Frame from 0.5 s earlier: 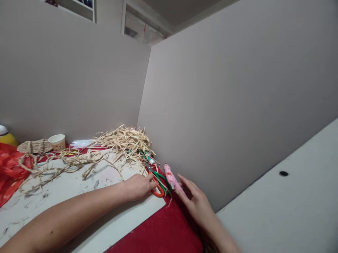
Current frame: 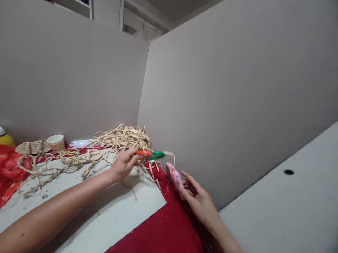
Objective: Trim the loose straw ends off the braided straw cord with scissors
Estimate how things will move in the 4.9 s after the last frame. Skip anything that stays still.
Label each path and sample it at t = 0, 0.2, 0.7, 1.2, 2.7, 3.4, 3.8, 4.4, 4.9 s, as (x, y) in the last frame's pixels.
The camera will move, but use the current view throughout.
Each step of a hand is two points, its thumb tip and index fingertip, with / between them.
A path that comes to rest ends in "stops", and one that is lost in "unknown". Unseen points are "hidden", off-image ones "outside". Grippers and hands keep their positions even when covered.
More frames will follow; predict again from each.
scissors with orange and green handles: (149, 157) (134, 148) (121, 159) (113, 172) (136, 178) (137, 155) (118, 151) (85, 174) (106, 172)
braided straw cord: (71, 167) (71, 167) (71, 167) (71, 167) (71, 167) (65, 162) (66, 165) (59, 180) (70, 174)
pink plastic tool: (177, 179) (169, 185) (164, 185) stops
left hand: (139, 156)/(142, 158) (118, 136)/(118, 142) (105, 140)/(105, 149) (95, 145)/(95, 155) (126, 215)/(125, 210) (96, 156)/(97, 159) (71, 144)/(77, 143) (56, 174)/(68, 175) (65, 178)/(74, 174)
right hand: (180, 185)/(180, 173) (170, 188)/(170, 174) (162, 162)/(164, 144) (146, 140)/(146, 140) (140, 184)/(132, 189) (123, 161)/(125, 157) (106, 161)/(112, 155) (64, 191)/(75, 184) (96, 187)/(109, 184)

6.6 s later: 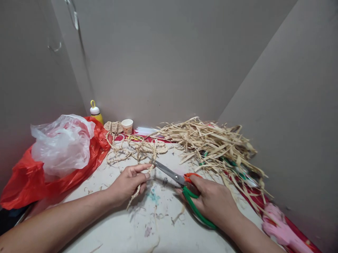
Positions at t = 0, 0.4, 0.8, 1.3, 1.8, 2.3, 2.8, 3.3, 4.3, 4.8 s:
scissors with orange and green handles: (183, 182) (182, 182) (185, 179) (180, 184) (191, 178) (184, 184) (187, 184) (186, 184) (181, 181) (180, 183)
braided straw cord: (150, 169) (150, 167) (146, 165) (148, 165) (152, 175) (162, 180) (160, 186) (159, 184) (149, 169) (152, 174)
left hand: (152, 175)/(153, 166) (149, 173)/(152, 165) (148, 169)/(150, 169) (148, 170)/(147, 170) (154, 176)/(152, 176) (163, 180)/(160, 182) (161, 180)/(156, 184) (159, 179)/(158, 178) (151, 170)/(148, 172) (154, 173)/(153, 178)
right hand: (183, 189)/(191, 190) (184, 189)/(193, 190) (186, 187)/(192, 187) (179, 193)/(188, 190) (177, 190)/(184, 192) (168, 198)/(173, 198) (172, 200)/(174, 203) (174, 205)/(173, 204) (184, 192)/(189, 185) (184, 190)/(190, 188)

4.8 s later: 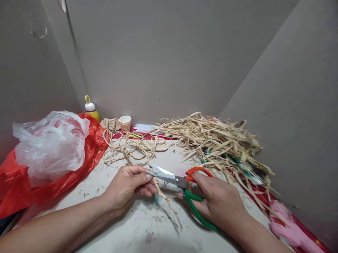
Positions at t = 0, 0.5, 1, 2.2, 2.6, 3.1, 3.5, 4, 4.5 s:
scissors with orange and green handles: (183, 183) (184, 185) (191, 179) (183, 186) (183, 185) (184, 185) (189, 181) (185, 185) (183, 188)
braided straw cord: (154, 179) (154, 180) (153, 177) (154, 182) (153, 182) (152, 181) (152, 177) (148, 174) (151, 176)
left hand: (155, 174)/(153, 180) (154, 174)/(152, 181) (152, 174)/(151, 177) (155, 181)/(157, 183) (153, 181)/(156, 182) (153, 182)/(157, 182) (151, 174)/(156, 173) (147, 166)/(145, 170) (150, 172)/(148, 172)
right hand: (187, 190)/(194, 188) (186, 191)/(195, 190) (185, 189)/(192, 184) (183, 197)/(190, 192) (184, 196)/(191, 192) (182, 195)/(192, 191) (186, 191)/(193, 188) (186, 197)/(194, 191) (183, 199)/(192, 192)

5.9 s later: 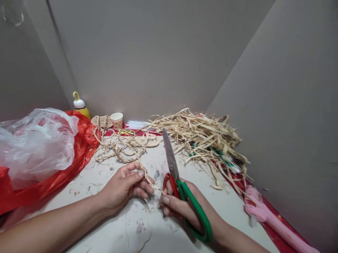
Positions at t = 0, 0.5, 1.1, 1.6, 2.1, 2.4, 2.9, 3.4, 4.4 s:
scissors with orange and green handles: (176, 179) (173, 179) (179, 180) (175, 183) (174, 184) (173, 185) (173, 187) (177, 182) (175, 185)
braided straw cord: (147, 176) (150, 180) (141, 171) (142, 177) (143, 180) (144, 181) (143, 182) (145, 179) (142, 172)
left hand: (146, 171)/(142, 175) (157, 189)/(152, 189) (144, 176)/(141, 178) (142, 178)/(140, 178) (141, 181)/(141, 182) (142, 181)/(142, 183) (142, 183)/(142, 185) (143, 179)/(141, 180) (142, 167)/(136, 170)
right hand: (161, 198)/(168, 197) (159, 200)/(165, 202) (174, 193)/(182, 190) (176, 194)/(185, 187) (178, 192)/(184, 187) (177, 192)/(184, 187) (174, 194)/(182, 187) (177, 190)/(189, 190) (176, 197)/(181, 183)

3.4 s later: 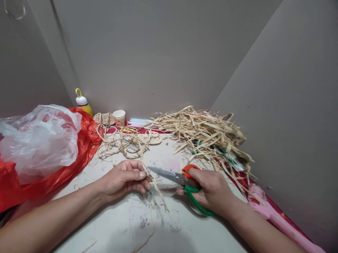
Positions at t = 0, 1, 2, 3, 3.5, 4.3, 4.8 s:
scissors with orange and green handles: (181, 179) (179, 182) (189, 173) (207, 162) (204, 169) (199, 175) (196, 170)
braided straw cord: (149, 175) (146, 169) (152, 177) (172, 180) (177, 175) (170, 181) (159, 169)
left hand: (147, 175)/(146, 176) (146, 163)/(140, 166) (156, 180)/(154, 181) (189, 194)/(176, 197) (170, 169)/(169, 172) (168, 170)/(161, 172) (157, 158)/(151, 159)
right hand: (181, 187)/(193, 187) (180, 194)/(185, 180) (173, 187)/(175, 183) (186, 177)/(190, 172) (188, 195)/(193, 185) (186, 196)/(184, 191) (190, 183)/(199, 170)

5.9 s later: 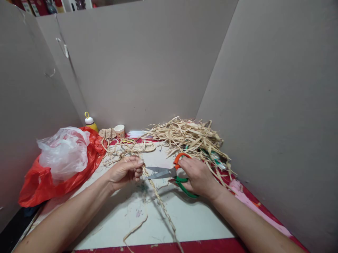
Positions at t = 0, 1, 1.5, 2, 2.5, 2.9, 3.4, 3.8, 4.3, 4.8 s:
scissors with orange and green handles: (173, 173) (171, 171) (171, 172) (175, 166) (169, 170) stops
braided straw cord: (146, 171) (147, 173) (146, 173) (141, 162) (144, 166) (144, 167) (145, 171) stops
left hand: (144, 162)/(138, 166) (147, 166)/(141, 168) (145, 164)/(139, 167) (139, 154)/(135, 161) (140, 155)/(136, 162) (142, 158)/(139, 162) (144, 159)/(141, 163) stops
right hand: (173, 178)/(176, 167) (172, 177)/(179, 171) (173, 176)/(180, 173) (175, 172)/(181, 168) (171, 176)/(177, 170) (171, 176)/(177, 170) (172, 177)/(176, 170) (173, 175)/(176, 169) (172, 176)/(177, 168) (175, 174)/(178, 170)

